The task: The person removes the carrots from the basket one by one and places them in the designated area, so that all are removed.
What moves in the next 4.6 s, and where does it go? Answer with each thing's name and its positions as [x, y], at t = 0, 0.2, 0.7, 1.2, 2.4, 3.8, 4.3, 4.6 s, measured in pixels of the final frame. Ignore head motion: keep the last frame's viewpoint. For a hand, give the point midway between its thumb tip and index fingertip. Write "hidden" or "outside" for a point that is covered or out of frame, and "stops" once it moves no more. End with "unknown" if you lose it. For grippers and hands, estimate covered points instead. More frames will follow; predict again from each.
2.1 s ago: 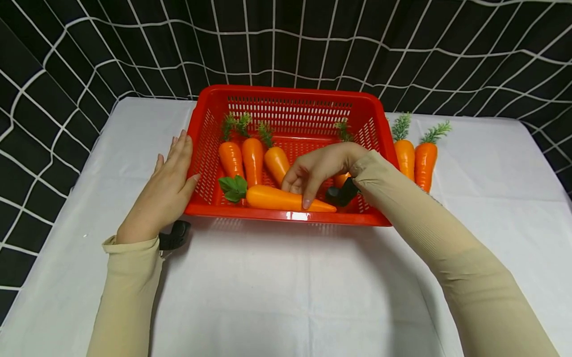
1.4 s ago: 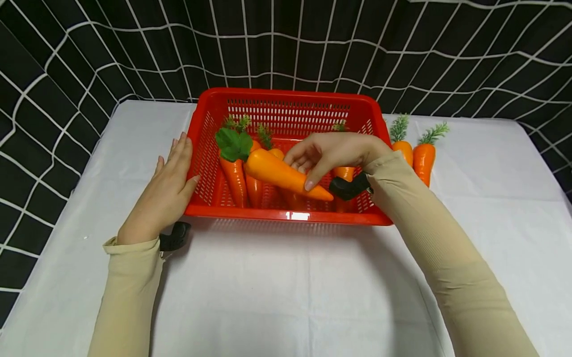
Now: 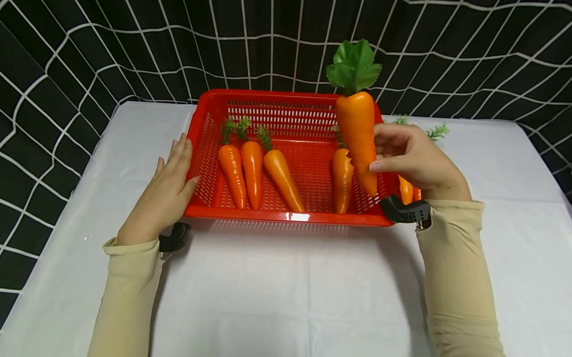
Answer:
toy carrot with broad leaves: [359, 132] [369, 133] [401, 135] [428, 134] [461, 144] [445, 172] stops
right hand: [367, 158] [376, 156] [400, 156] [423, 153] [453, 163] [447, 184] stops

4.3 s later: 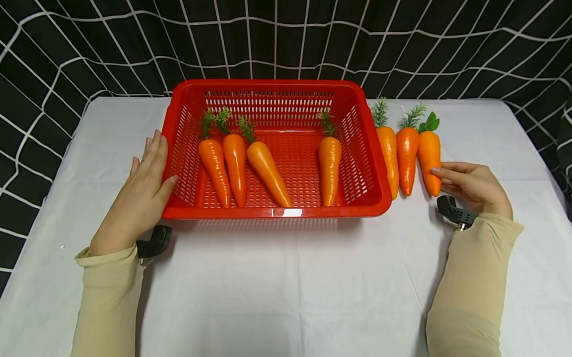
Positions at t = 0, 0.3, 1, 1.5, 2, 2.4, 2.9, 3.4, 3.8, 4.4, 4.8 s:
right hand: [433, 171] [433, 171] [439, 171] [434, 168] [441, 166] [444, 165] [440, 163] [440, 163] [453, 159] [450, 127] [389, 116]

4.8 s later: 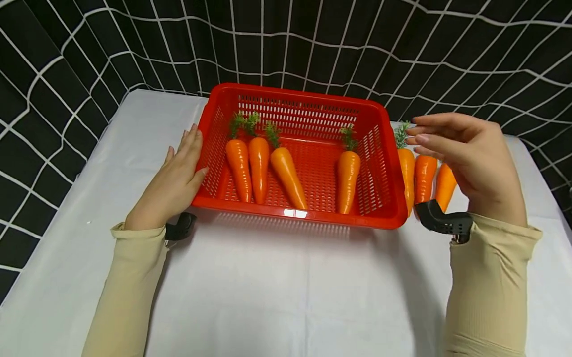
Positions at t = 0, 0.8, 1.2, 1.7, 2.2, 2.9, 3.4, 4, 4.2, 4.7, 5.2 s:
ridged light orange toy carrot: [288, 176] [288, 176] [288, 176] [288, 176] [287, 176] [284, 173] [288, 156] [310, 152] [320, 150] [357, 154] [369, 155]
right hand: [415, 135] [310, 131] [304, 147] [306, 162] [301, 174] [295, 171] [298, 153] [320, 147] [328, 146] [362, 152] [377, 151]

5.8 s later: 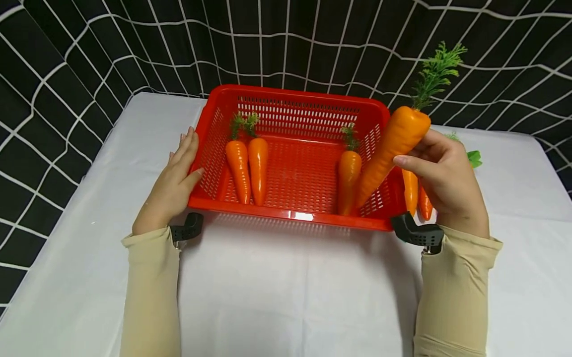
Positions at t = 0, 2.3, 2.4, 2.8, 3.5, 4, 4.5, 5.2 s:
ridged light orange toy carrot: [391, 152] hidden hidden [479, 183] [472, 182] [473, 183] [471, 182] [456, 186]

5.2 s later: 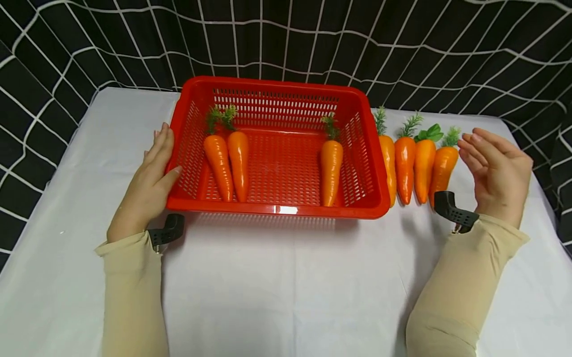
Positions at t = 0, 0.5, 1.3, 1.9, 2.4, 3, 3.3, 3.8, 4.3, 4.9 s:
smooth dark orange toy carrot: [240, 163] [240, 163] [240, 163] [240, 163] [240, 163] [239, 162] [239, 162] [238, 162] [236, 160] [233, 144]
right hand: [468, 137] [445, 119] [361, 94] [276, 94] [265, 134] [262, 149] [257, 152] [255, 154] [248, 152] [247, 137]

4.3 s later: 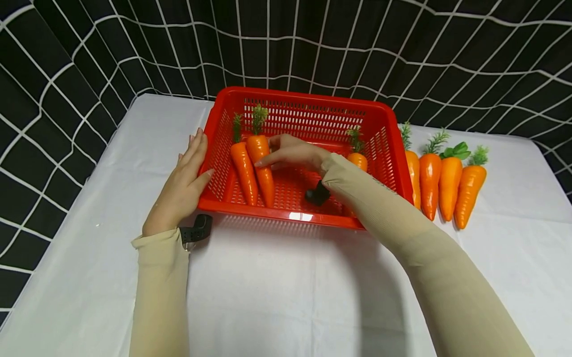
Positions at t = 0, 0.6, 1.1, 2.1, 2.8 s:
smooth dark orange toy carrot: [262, 167] [262, 151] [294, 126] [369, 145] [386, 157]
right hand: [272, 159] [274, 144] [302, 120] [371, 140] [389, 153]

